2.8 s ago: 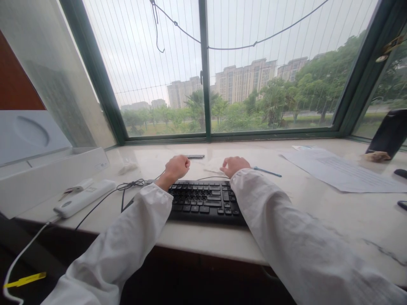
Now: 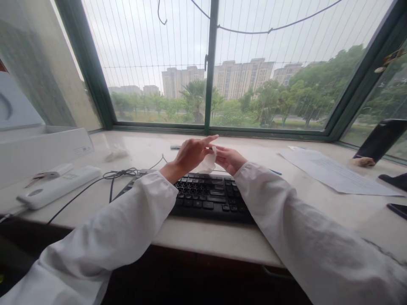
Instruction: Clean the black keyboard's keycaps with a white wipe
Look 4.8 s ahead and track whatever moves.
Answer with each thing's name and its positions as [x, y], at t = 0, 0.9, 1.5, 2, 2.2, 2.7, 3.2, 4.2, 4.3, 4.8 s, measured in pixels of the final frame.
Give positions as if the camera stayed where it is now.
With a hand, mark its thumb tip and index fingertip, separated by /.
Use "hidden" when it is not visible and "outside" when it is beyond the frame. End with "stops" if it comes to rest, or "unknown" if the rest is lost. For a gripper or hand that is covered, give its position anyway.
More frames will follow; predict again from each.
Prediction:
white wipe: [207, 162] [214, 161] [213, 163] [217, 162] [216, 162] [219, 160] [223, 166] hidden hidden hidden
black keycap: [210, 147] [213, 152] [211, 153] [213, 153] [211, 154] [211, 152] [212, 165] [210, 177] [210, 177] [211, 182]
left hand: [212, 151]/[218, 135] [216, 157]/[217, 144] [216, 160]/[216, 145] [216, 159]/[217, 147] [214, 156]/[214, 145] [213, 155]/[211, 150] [214, 171]/[213, 167] [212, 184]/[207, 177] [212, 184]/[208, 177] [210, 186]/[212, 182]
right hand: [211, 150]/[209, 146] [211, 152]/[222, 154] [209, 152]/[220, 158] [214, 150]/[227, 156] [212, 150]/[222, 155] [212, 150]/[230, 153] [227, 153]/[230, 153] [212, 183]/[209, 180] [212, 184]/[208, 180] [212, 191]/[212, 189]

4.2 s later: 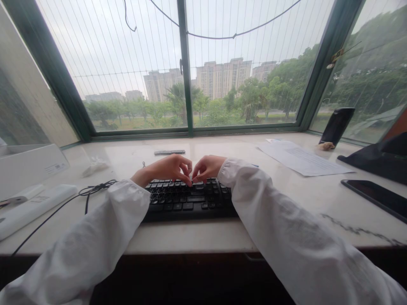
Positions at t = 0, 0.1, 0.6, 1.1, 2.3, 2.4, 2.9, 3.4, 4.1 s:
right hand: [193, 184]/[192, 181] [193, 185]/[191, 182] [193, 192]/[195, 190] [193, 192]/[194, 187] [193, 189]/[195, 184] [195, 189]/[197, 184] [194, 189]/[198, 181] [193, 189]/[197, 183] [193, 192]/[194, 187]

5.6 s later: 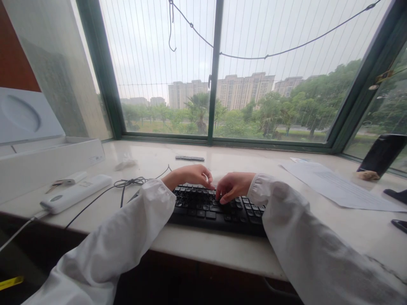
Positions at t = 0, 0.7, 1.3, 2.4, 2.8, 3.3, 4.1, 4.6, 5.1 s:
black keycap: [218, 201] [219, 179] [220, 178] [217, 188] [215, 195] stops
left hand: [215, 191]/[207, 185] [215, 185]/[216, 177] [218, 180]/[218, 176] [217, 192]/[215, 188] [215, 199]/[213, 194] [214, 199]/[212, 195] [216, 199]/[213, 194] [214, 198]/[203, 182] [211, 198]/[205, 185]
right hand: [221, 207]/[217, 202] [220, 182]/[215, 178] [220, 178]/[216, 181] [216, 191]/[215, 192] [217, 196]/[215, 196] [215, 198]/[216, 196] stops

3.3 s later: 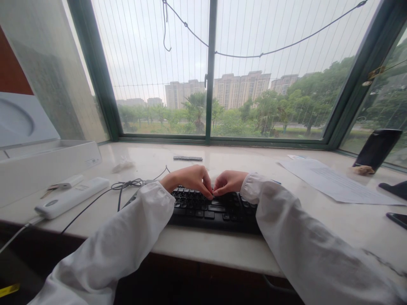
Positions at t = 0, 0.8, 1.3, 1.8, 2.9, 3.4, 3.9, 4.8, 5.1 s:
left hand: [213, 199]/[211, 194] [214, 199]/[211, 194] [212, 198]/[202, 182] [210, 197]/[203, 185] [186, 163]/[183, 164] [201, 154]/[200, 155] stops
right hand: [213, 197]/[215, 195] [213, 197]/[215, 196] [214, 197]/[217, 195] [214, 199]/[218, 196] [227, 169]/[237, 170] [233, 173]/[231, 170] stops

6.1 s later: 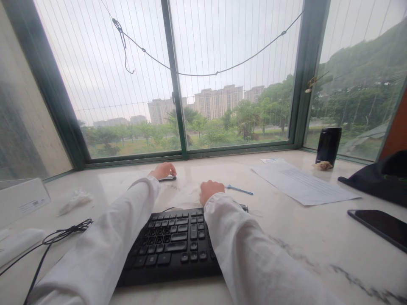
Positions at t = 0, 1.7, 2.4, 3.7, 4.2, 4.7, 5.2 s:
white wipe: [189, 197] [189, 197] [188, 193] [181, 183] [182, 186] [183, 190] [185, 189]
black keycap: hidden hidden [181, 163] [179, 180] [179, 182] [177, 186] [178, 187]
right hand: [202, 196]/[203, 190] [203, 195]/[203, 190] [199, 188]/[201, 187] [182, 178]/[182, 177] [179, 184]/[181, 182] [176, 188]/[178, 185] [178, 187]/[181, 183]

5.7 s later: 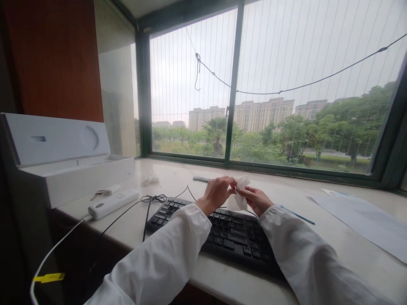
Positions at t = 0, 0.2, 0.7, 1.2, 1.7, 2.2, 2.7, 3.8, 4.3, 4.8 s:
white wipe: [241, 193] [240, 192] [242, 185] [241, 187] [245, 185] [241, 190] [244, 189] [245, 194] [243, 201] [243, 201]
left hand: [236, 191]/[236, 187] [236, 189]/[236, 187] [241, 184]/[240, 181] [240, 185]/[237, 182] [239, 186]/[238, 181] [236, 190]/[236, 186] [237, 189]/[238, 183] [234, 186]/[239, 183] [238, 189]/[237, 185] [239, 192]/[236, 189]
right hand: [235, 189]/[235, 187] [236, 187]/[235, 185] [243, 182]/[237, 178] [240, 183]/[239, 182] [241, 182]/[244, 182] [237, 187]/[238, 183] [238, 185]/[237, 182] [246, 190]/[251, 187] [239, 186]/[237, 185] [234, 189]/[233, 188]

